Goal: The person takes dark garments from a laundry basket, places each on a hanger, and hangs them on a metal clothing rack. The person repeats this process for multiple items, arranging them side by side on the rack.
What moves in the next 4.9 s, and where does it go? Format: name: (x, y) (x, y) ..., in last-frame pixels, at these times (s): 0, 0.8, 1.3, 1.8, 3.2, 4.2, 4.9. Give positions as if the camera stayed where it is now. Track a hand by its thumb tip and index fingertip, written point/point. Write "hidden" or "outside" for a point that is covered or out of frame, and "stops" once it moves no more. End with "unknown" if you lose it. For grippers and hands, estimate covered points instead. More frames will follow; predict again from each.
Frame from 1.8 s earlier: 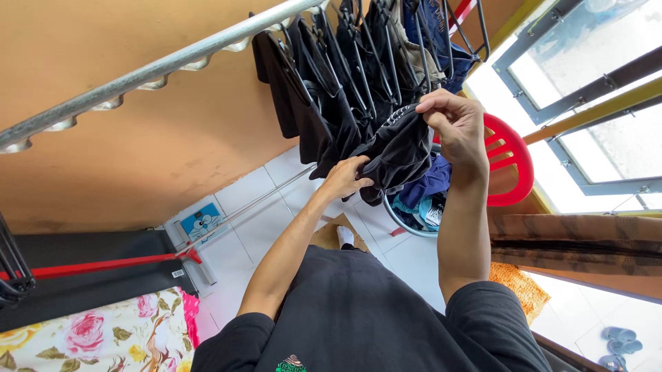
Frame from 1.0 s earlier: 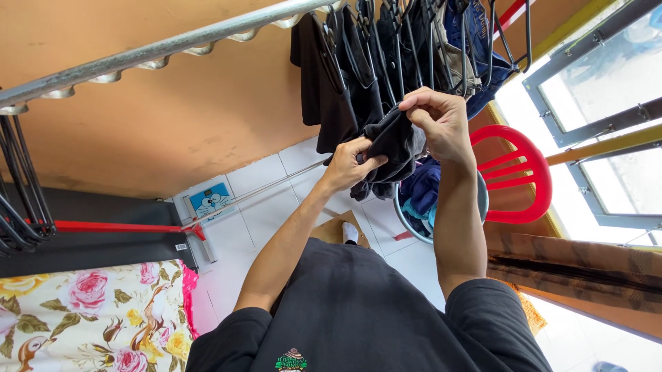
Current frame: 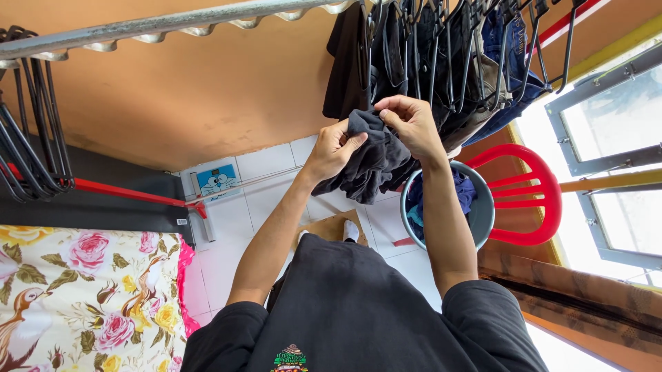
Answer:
dark gray printed T-shirt: (370, 155) (334, 145) (320, 125) (324, 113) (279, 97) (289, 133) (314, 152)
left hand: (364, 135)/(366, 140) (321, 108)/(325, 115) (294, 98)/(296, 104) (297, 105)/(280, 95) (288, 103)/(257, 69) (268, 103)/(232, 80) (306, 122)/(288, 114)
right hand: (380, 113)/(377, 107) (352, 139)/(354, 128) (359, 105)/(355, 99) (367, 75)/(367, 76) (303, 143)/(309, 124) (316, 105)/(313, 103) (302, 104)/(297, 102)

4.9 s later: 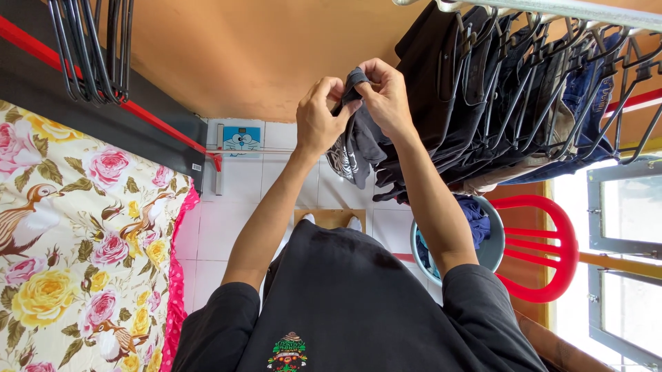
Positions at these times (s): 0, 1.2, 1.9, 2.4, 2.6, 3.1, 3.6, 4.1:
dark gray printed T-shirt: (358, 136) (345, 142) (335, 124) (321, 108) (320, 110) (320, 106) (322, 108) (302, 117)
left hand: (357, 104)/(342, 91) (350, 101)/(342, 101) (322, 71)/(322, 69) (307, 56)/(305, 52) (291, 54)/(289, 51) (237, 65)/(238, 63) (267, 66)/(268, 56) (289, 78)/(288, 66)
right hand: (358, 84)/(354, 80) (350, 79)/(351, 80) (362, 109)/(361, 112) (335, 135)/(334, 140) (344, 121)/(342, 124) (439, 67)/(455, 53) (417, 71)/(417, 64) (356, 102)/(360, 80)

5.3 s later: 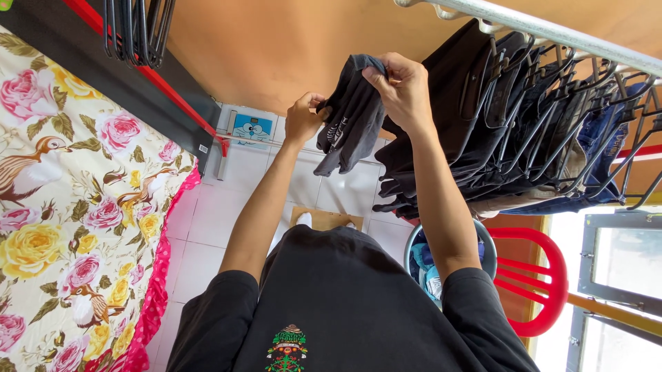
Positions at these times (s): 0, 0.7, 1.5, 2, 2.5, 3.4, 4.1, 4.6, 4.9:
dark gray printed T-shirt: (352, 114) (343, 108) (368, 107) (353, 114) (352, 112) (358, 114) (360, 113) (354, 110) (349, 112)
left hand: (328, 111)/(323, 103) (274, 88)/(277, 74) (306, 99)/(303, 98) (307, 84)/(300, 85) (283, 82)/(281, 81) (294, 94)/(302, 86) (299, 84)/(294, 89) (289, 79)/(286, 78) (280, 75)/(277, 76)
right hand: (365, 71)/(369, 74) (384, 65)/(384, 68) (434, 59)/(431, 61) (429, 66)/(428, 67) (424, 72)/(421, 72) (432, 67)/(428, 68) (425, 77)/(423, 71) (422, 84)/(425, 77) (425, 84)/(427, 78)

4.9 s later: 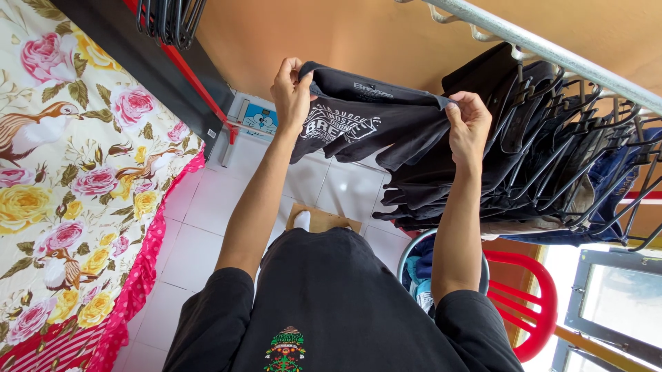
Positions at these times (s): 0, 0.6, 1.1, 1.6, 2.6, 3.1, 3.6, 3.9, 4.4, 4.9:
dark gray printed T-shirt: (370, 119) (381, 116) (373, 116) (343, 123) (289, 137) (270, 145) (249, 155) (241, 163) (222, 161) (202, 160)
left hand: (309, 73)/(307, 73) (315, 67)/(310, 69) (318, 69)/(312, 71) (317, 77)/(313, 76) (273, 90)/(268, 89) (256, 102)/(251, 99) (233, 115)/(217, 96) (221, 122)/(213, 115) (200, 122)/(192, 116) (180, 122)/(169, 115)
right hand: (447, 104)/(451, 99) (474, 88)/(471, 86) (463, 92)/(461, 89) (436, 104)/(436, 100) (385, 92)/(384, 89) (351, 95)/(350, 88) (313, 100)/(311, 93) (290, 102)/(288, 96) (253, 95)/(252, 89) (221, 87)/(222, 84)

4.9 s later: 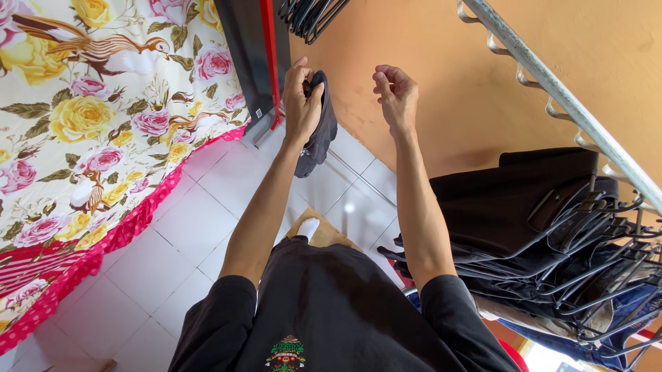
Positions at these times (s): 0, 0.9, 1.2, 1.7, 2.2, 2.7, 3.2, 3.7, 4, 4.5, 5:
dark gray printed T-shirt: (321, 129) (312, 128) (311, 123) (310, 121) (312, 123) (312, 127) (312, 129) (322, 135) (328, 132) (336, 126) (357, 139)
black plastic hanger: hidden hidden hidden hidden outside outside outside outside (378, 2) (390, 8) (405, 34)
left hand: (320, 87)/(317, 77) (309, 81)/(300, 63) (308, 82)/(299, 66) (310, 85)/(301, 67) (313, 88)/(306, 71) (315, 92)/(308, 75) (318, 92)/(311, 75) (329, 92)/(324, 81) (334, 91)/(329, 86) (345, 82)/(338, 84) (374, 82)/(368, 80)
right hand: (378, 74)/(376, 73) (346, 45)/(343, 49) (339, 32)/(336, 36) (331, 14)/(344, 9) (329, 13)/(337, 8) (334, 16)/(331, 15) (334, 22)/(333, 19) (347, 39)/(351, 32) (354, 57)/(358, 48) (370, 78)/(372, 70) (400, 108)/(400, 98)

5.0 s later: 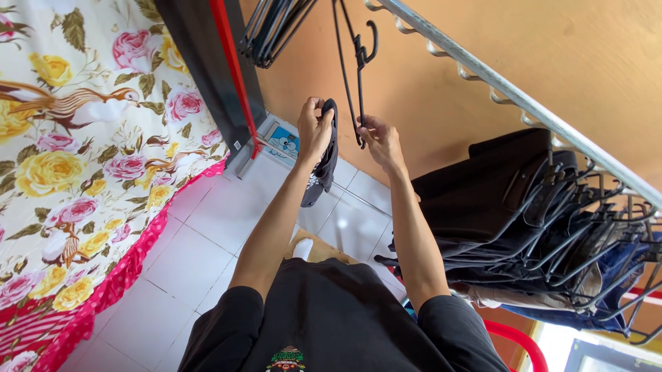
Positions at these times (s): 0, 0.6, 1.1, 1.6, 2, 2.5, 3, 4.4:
dark gray printed T-shirt: (323, 163) (367, 156) (390, 163) (406, 169) (419, 172) (413, 162) (394, 147) (435, 135)
black plastic hanger: (353, 62) (399, 82) (428, 103) (448, 126) (479, 137) (486, 161) (483, 171) (455, 171)
left hand: (330, 109)/(325, 108) (382, 111)/(379, 109) (416, 120)/(415, 117) (436, 136)/(435, 134) (448, 134)/(444, 131) (436, 116)/(430, 117) (426, 95)/(421, 99) (469, 157)/(472, 151)
right hand: (360, 129)/(359, 120) (413, 154)/(408, 148) (441, 175)/(440, 165) (452, 177)/(450, 164) (485, 159)/(477, 163) (502, 178)/(495, 177) (497, 192)/(493, 190) (461, 178)/(459, 169)

